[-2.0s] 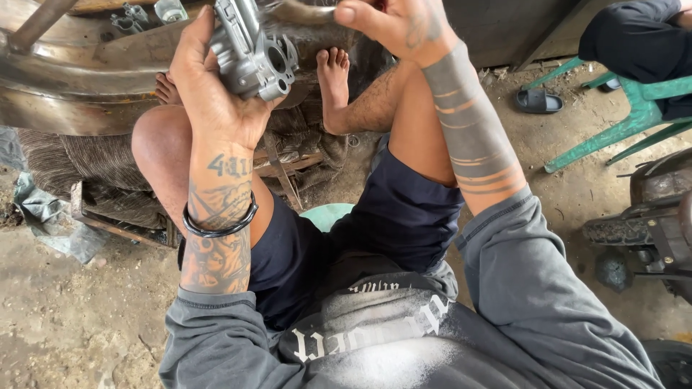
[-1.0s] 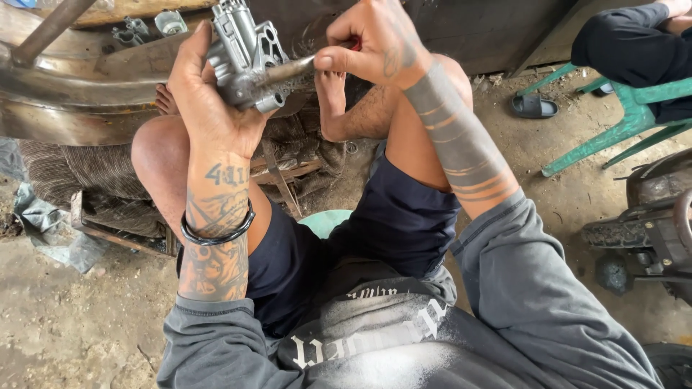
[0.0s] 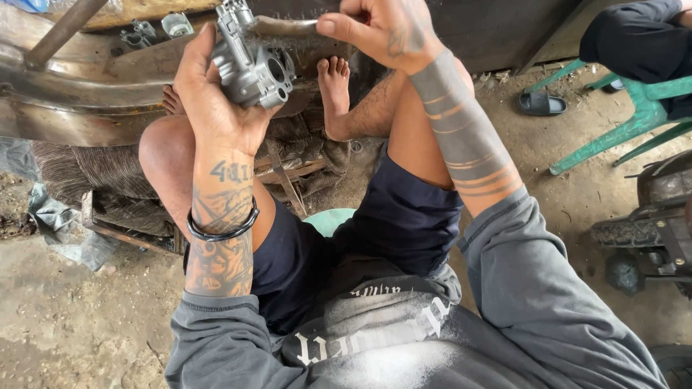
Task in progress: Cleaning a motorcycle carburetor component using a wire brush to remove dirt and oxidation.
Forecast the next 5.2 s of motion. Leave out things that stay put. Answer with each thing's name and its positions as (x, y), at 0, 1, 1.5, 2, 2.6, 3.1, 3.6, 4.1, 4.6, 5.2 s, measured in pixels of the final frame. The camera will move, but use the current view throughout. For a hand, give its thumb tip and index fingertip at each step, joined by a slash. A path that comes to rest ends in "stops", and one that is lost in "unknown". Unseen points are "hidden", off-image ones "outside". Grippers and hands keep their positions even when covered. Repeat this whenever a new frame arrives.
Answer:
wire brush with red handle: (306, 27) (314, 59) (315, 19) (315, 32) (313, 35) (318, 50) (320, 23) (314, 16) (317, 45) (322, 42)
left hand: (207, 31)/(239, 31) (211, 31)/(243, 35) (209, 30)/(246, 33) (216, 29)/(254, 34) (212, 31)/(249, 36) (214, 29)/(246, 36) (210, 29)/(247, 33) (211, 30)/(247, 32) (213, 28)/(242, 32) (210, 29)/(237, 32)
right hand: (321, 37)/(372, 41) (323, 53)/(369, 56) (327, 29)/(383, 36) (323, 31)/(380, 44) (322, 35)/(379, 44) (323, 41)/(382, 45) (330, 30)/(386, 38) (325, 25)/(384, 37) (324, 44)/(366, 55) (330, 44)/(379, 45)

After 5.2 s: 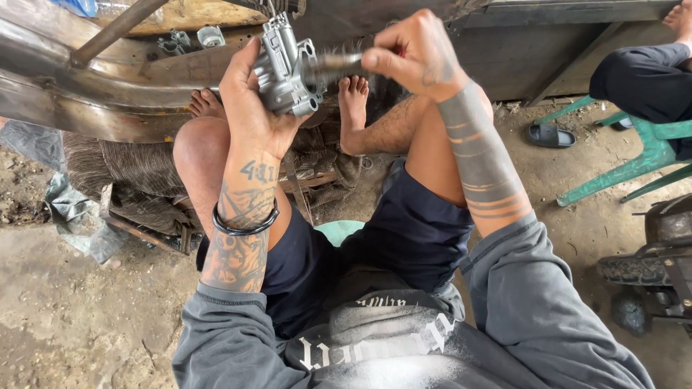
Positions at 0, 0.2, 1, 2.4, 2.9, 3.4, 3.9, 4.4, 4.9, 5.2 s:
wire brush with red handle: (354, 62) (350, 41) (346, 48) (348, 65) (354, 56) (351, 38) (348, 72) (350, 54) (348, 57) (348, 70)
right hand: (362, 64)/(405, 68) (362, 53)/(409, 62) (360, 56)/(402, 66) (360, 61)/(399, 72) (362, 58)/(398, 70) (363, 51)/(411, 59) (356, 61)/(392, 80) (360, 62)/(395, 74) stops

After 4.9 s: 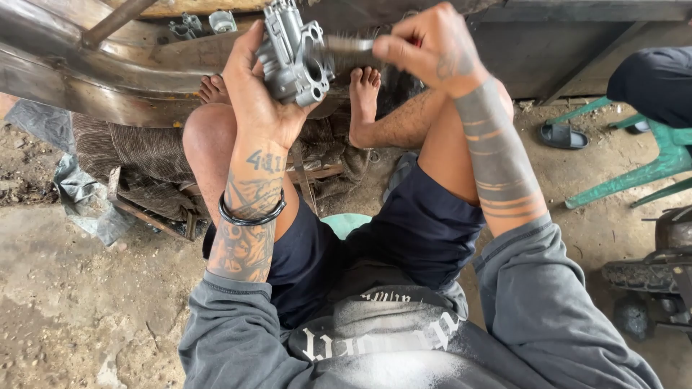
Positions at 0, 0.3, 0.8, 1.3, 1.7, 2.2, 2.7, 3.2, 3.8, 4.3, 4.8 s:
wire brush with red handle: (365, 45) (365, 58) (369, 63) (365, 35) (367, 34) (368, 44) (370, 37) (367, 43) (363, 64) (369, 40) (363, 57)
right hand: (375, 52)/(412, 66) (373, 60)/(417, 68) (376, 68)/(416, 73) (377, 44)/(419, 58) (379, 42)/(428, 55) (378, 41)/(413, 65) (380, 44)/(415, 61) (377, 49)/(422, 62) (376, 55)/(408, 70) (380, 49)/(418, 59) (373, 57)/(417, 64)

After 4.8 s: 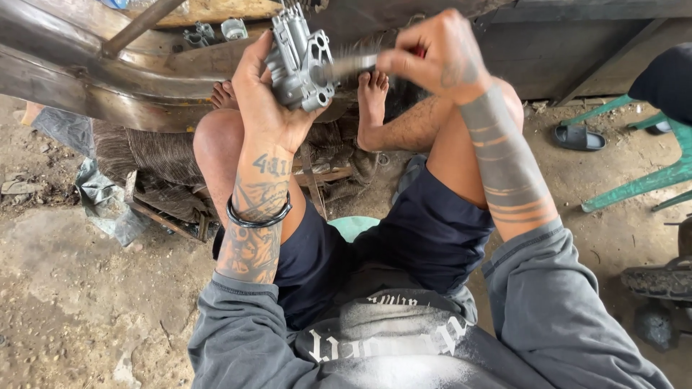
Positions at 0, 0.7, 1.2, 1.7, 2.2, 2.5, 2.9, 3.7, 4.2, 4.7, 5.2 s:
wire brush with red handle: (369, 62) (372, 36) (375, 69) (370, 36) (372, 83) (371, 83) (370, 68) (375, 37) (372, 85) (374, 28) (372, 83)
right hand: (378, 61)/(423, 67) (382, 48)/(429, 58) (378, 67)/(422, 76) (382, 49)/(425, 60) (380, 78)/(412, 80) (378, 88)/(405, 84) (380, 65)/(415, 72) (386, 46)/(427, 57) (379, 73)/(405, 77) (384, 38)/(425, 52) (380, 79)/(411, 77)

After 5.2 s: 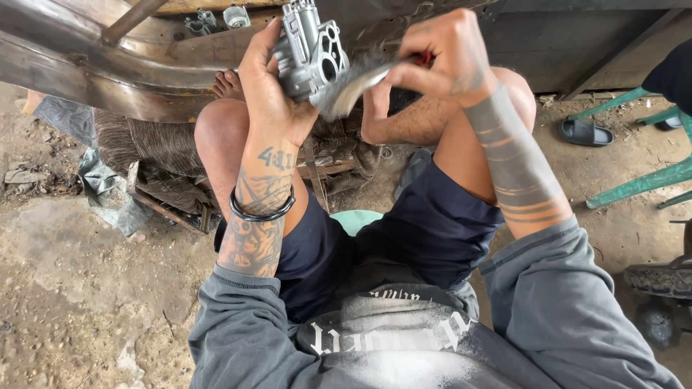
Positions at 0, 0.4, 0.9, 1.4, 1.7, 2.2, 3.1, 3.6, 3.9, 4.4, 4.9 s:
wire brush with red handle: (378, 73) (380, 62) (380, 75) (381, 33) (389, 20) (376, 74) (386, 62) (386, 21) (385, 23) (382, 73) (381, 15)
right hand: (387, 70)/(418, 68) (390, 59)/(423, 58) (387, 76)/(415, 67) (392, 48)/(419, 56) (401, 37)/(437, 53) (387, 66)/(414, 64) (395, 63)/(424, 66) (399, 38)/(439, 54) (396, 37)/(430, 53) (389, 66)/(423, 68) (392, 32)/(440, 51)

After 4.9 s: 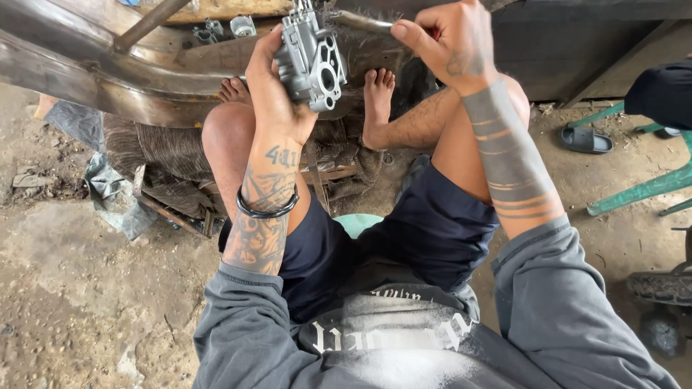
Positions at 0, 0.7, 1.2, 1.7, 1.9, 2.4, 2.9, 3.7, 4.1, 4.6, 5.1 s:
wire brush with red handle: (383, 26) (385, 48) (379, 59) (381, 67) (379, 40) (382, 58) (379, 84) (386, 36) (379, 71) (380, 60) (380, 60)
right hand: (393, 42)/(438, 60) (391, 52)/(425, 64) (387, 55)/(425, 67) (390, 69)/(417, 74) (389, 50)/(428, 63) (394, 62)/(439, 66) (388, 82)/(419, 76) (400, 50)/(439, 62) (389, 58)/(429, 73) (397, 56)/(443, 63) (393, 63)/(433, 69)

